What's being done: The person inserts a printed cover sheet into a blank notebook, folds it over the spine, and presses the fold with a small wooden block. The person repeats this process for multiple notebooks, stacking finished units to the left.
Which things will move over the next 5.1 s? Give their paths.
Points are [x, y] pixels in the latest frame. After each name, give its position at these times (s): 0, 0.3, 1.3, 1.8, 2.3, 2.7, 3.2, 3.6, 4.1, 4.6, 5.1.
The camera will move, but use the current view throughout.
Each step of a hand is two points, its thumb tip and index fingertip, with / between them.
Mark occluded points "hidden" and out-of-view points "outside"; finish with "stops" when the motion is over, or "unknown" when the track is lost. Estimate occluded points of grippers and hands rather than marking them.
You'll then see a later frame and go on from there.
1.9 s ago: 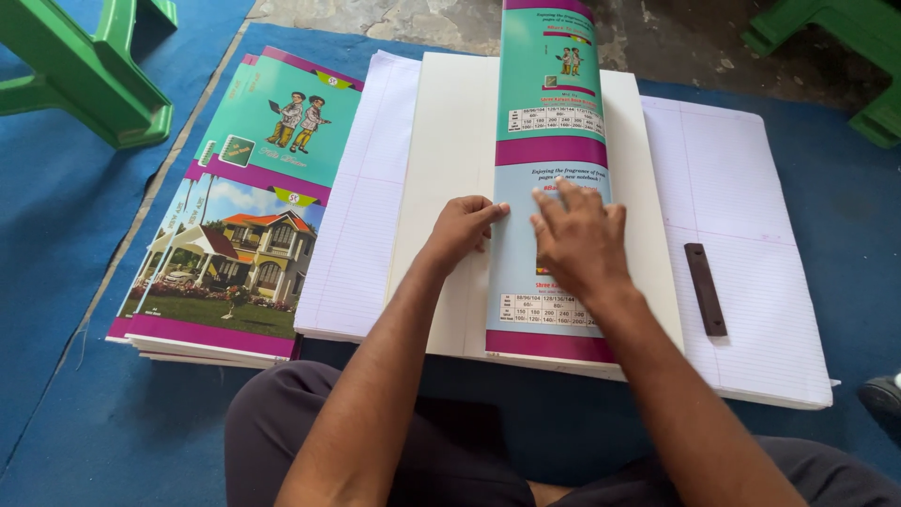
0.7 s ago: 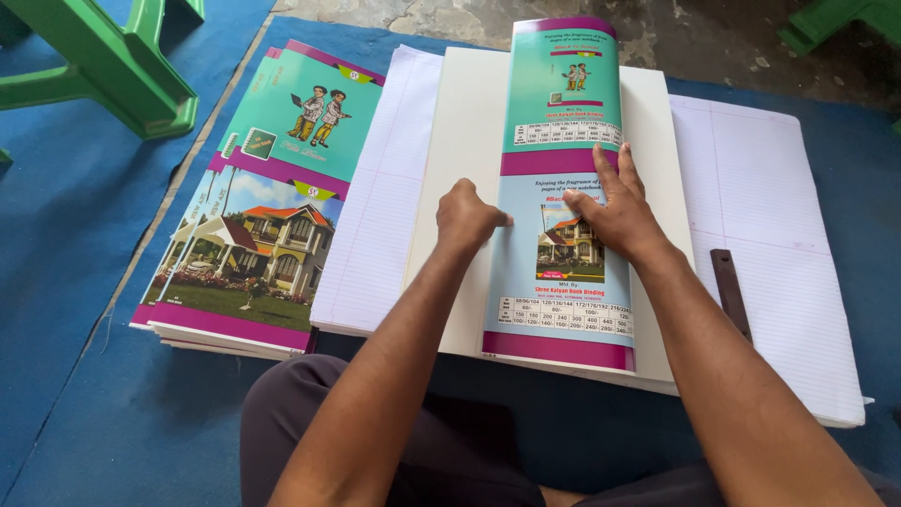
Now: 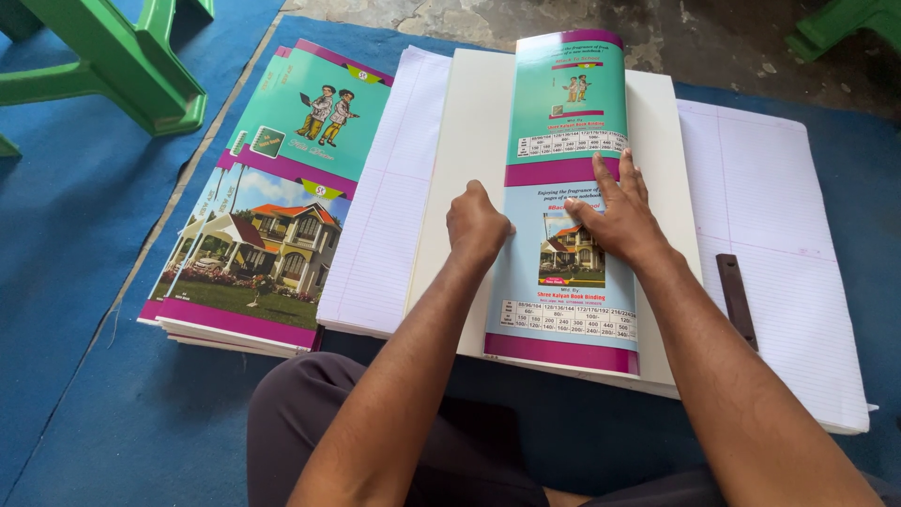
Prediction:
printed notebook cover sheet: [565, 190] [564, 192] [561, 205] [554, 211] [545, 210] [552, 207] [539, 204] [532, 202] [531, 204] [535, 205] [534, 212]
dark brown wooden block: [736, 299] [736, 299] [736, 299] [736, 299] [736, 299] [736, 299] [736, 299] [699, 310] [649, 225] [593, 246] [591, 221]
left hand: [509, 224]/[485, 204] [505, 224]/[489, 208] [517, 253]/[529, 210] [509, 261]/[520, 218] [501, 260]/[517, 202] [514, 253]/[510, 211] [500, 257]/[502, 185] [492, 257]/[511, 188] [492, 261]/[511, 192] [496, 261]/[515, 192] [495, 275]/[514, 201]
right hand: [566, 204]/[597, 157] [565, 207]/[595, 159] [578, 197]/[592, 165] [567, 215]/[588, 178] [557, 209]/[578, 176] [616, 206]/[611, 203] [683, 274]/[697, 253] [685, 318]/[709, 281] [646, 257]/[638, 220] [601, 267]/[574, 255] [590, 243]/[574, 237]

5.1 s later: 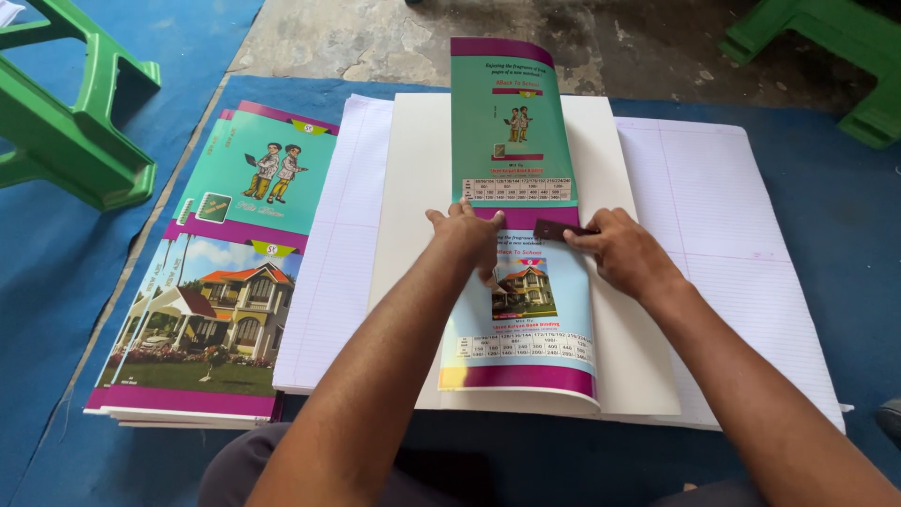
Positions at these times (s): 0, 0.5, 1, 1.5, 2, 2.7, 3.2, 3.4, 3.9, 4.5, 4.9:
printed notebook cover sheet: [521, 223] [522, 238] [525, 258] [530, 272] [537, 280] [525, 255] [517, 233] [515, 228] [512, 219] [509, 217] [506, 211]
dark brown wooden block: [567, 232] [561, 189] [561, 160] [566, 140] [573, 128] [560, 177] [550, 214] [549, 229] [542, 277] [545, 335] [544, 355]
left hand: [490, 289]/[500, 214] [493, 307]/[501, 228] [496, 331]/[507, 244] [497, 356]/[508, 263] [503, 368]/[513, 270] [496, 326]/[506, 241] [492, 298]/[501, 219] [489, 293]/[499, 213] [485, 280]/[493, 207] [479, 268]/[490, 203] [476, 255]/[474, 205]
right hand: [579, 247]/[563, 243] [581, 202]/[563, 201] [576, 179]/[566, 174] [572, 149]/[574, 152] [580, 137]/[588, 147] [587, 197]/[563, 177] [580, 229]/[554, 207] [577, 244]/[549, 222] [565, 289]/[546, 271] [568, 333]/[549, 329] [575, 362]/[551, 346]

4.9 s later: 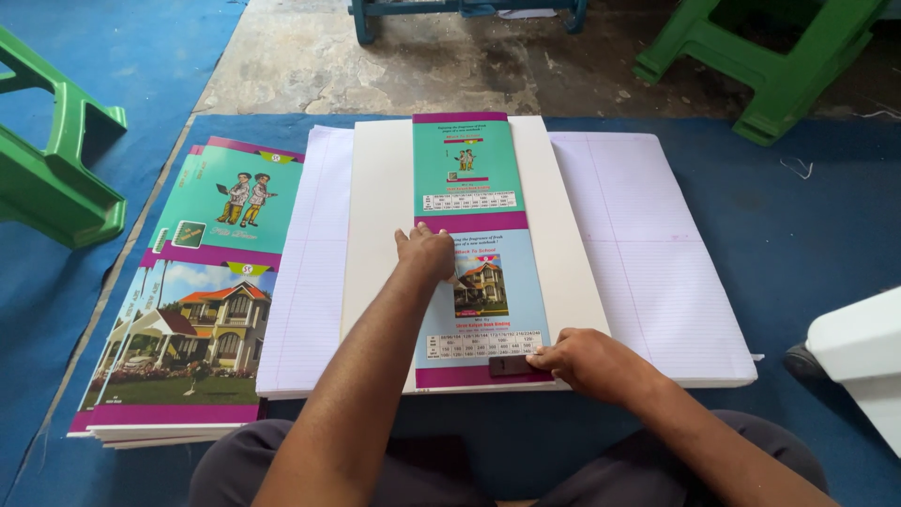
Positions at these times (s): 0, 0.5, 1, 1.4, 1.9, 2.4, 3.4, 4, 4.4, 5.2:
printed notebook cover sheet: [473, 232] [468, 227] [465, 227] [466, 228] [466, 229] [461, 230] [457, 207] [406, 201] [375, 197] [228, 250]
dark brown wooden block: [521, 366] [518, 370] [586, 256] [624, 278] [657, 285] stops
left hand: [448, 279]/[442, 229] [443, 270]/[436, 254] [439, 272]/[430, 238] [438, 271]/[429, 241] [437, 272]/[430, 243] [430, 273]/[422, 244] [501, 218]/[463, 214] [391, 191]/[386, 184] [321, 204]/[317, 162] [157, 269]/[145, 227]
right hand: [554, 374]/[530, 361] [540, 367]/[523, 360] [599, 281]/[597, 262] [625, 293]/[627, 279] [570, 274]/[580, 260] [512, 285]/[524, 269] [527, 275]/[501, 242] [524, 292]/[511, 260] [548, 287]/[541, 252] [558, 299]/[542, 271]

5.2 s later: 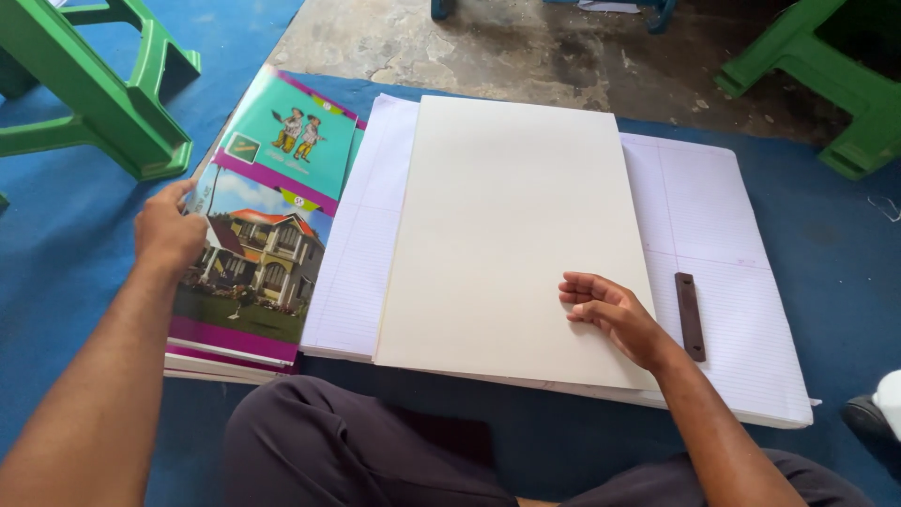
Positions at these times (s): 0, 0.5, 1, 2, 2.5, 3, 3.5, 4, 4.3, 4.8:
printed notebook cover sheet: [515, 230] [515, 230] [515, 230] [506, 234] [507, 232] [508, 227] [528, 237] [571, 248] [574, 248] [563, 246]
left hand: [197, 219]/[192, 178] [208, 247]/[195, 222] [344, 236]/[335, 217] [395, 282]/[373, 252] [380, 268]/[373, 251] [367, 245]/[366, 242] [405, 253]/[393, 235] [442, 264]/[431, 245] [447, 266]/[436, 249] [446, 268]/[441, 273]
right hand: [578, 310]/[566, 279] [590, 316]/[576, 284] [570, 311]/[566, 284] [604, 298]/[619, 291] [621, 285]/[627, 270] [627, 278]/[633, 262] [664, 250]/[648, 248] [715, 242]/[683, 230] [697, 229]/[669, 201] [622, 237]/[621, 202]

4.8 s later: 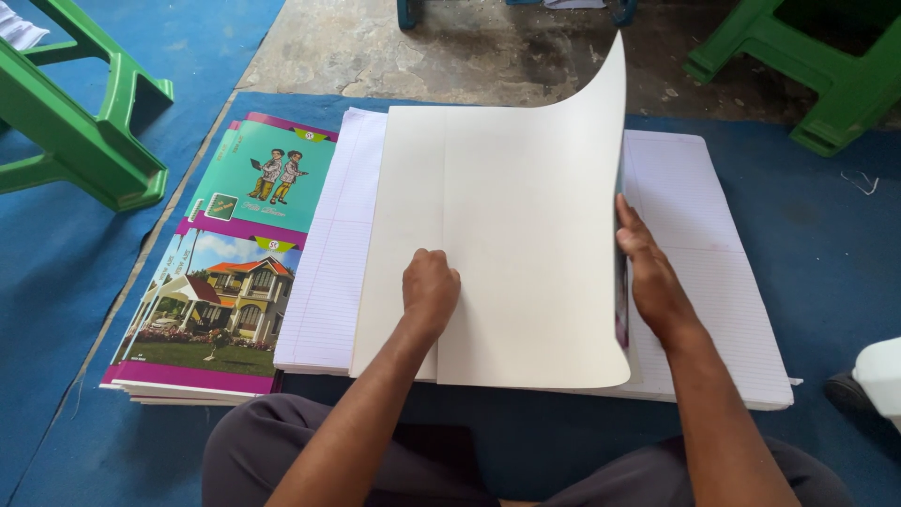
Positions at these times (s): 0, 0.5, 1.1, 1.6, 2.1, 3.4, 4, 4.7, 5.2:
printed notebook cover sheet: [556, 242] [560, 233] [551, 208] [535, 205] [537, 209] [535, 217] stops
left hand: [447, 272]/[442, 277] [469, 262]/[474, 255] [511, 222]/[491, 256] [494, 227]/[494, 242] [493, 232]/[491, 242] [471, 245]/[458, 235] [470, 245]/[464, 237] [484, 248]/[468, 237] [475, 239]/[479, 223]
right hand: [620, 228]/[616, 193] [559, 269]/[557, 224] [518, 285]/[517, 243] [536, 232]/[543, 197] [552, 219]/[561, 186] [539, 235]/[549, 201] stops

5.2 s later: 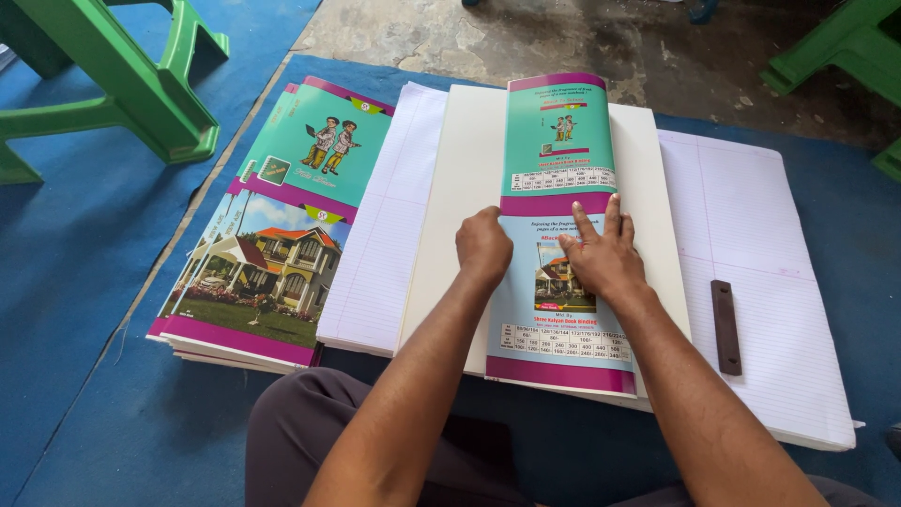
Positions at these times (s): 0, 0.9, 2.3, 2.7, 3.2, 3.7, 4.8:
printed notebook cover sheet: [560, 220] [557, 228] [549, 239] [548, 242] [551, 239] [549, 234] [540, 232]
dark brown wooden block: [725, 327] [725, 327] [725, 327] [725, 327] [725, 327] [725, 327] [674, 271]
left hand: [493, 230]/[499, 215] [532, 277]/[540, 218] [520, 285]/[539, 240] [516, 287]/[537, 245] [514, 281]/[536, 240] [510, 266]/[534, 231] [501, 266]/[525, 229]
right hand: [559, 236]/[575, 205] [572, 227]/[575, 193] [555, 235]/[569, 198] [549, 238]/[591, 196] [573, 217]/[591, 200] [687, 260]/[702, 245] [673, 287]/[679, 252]

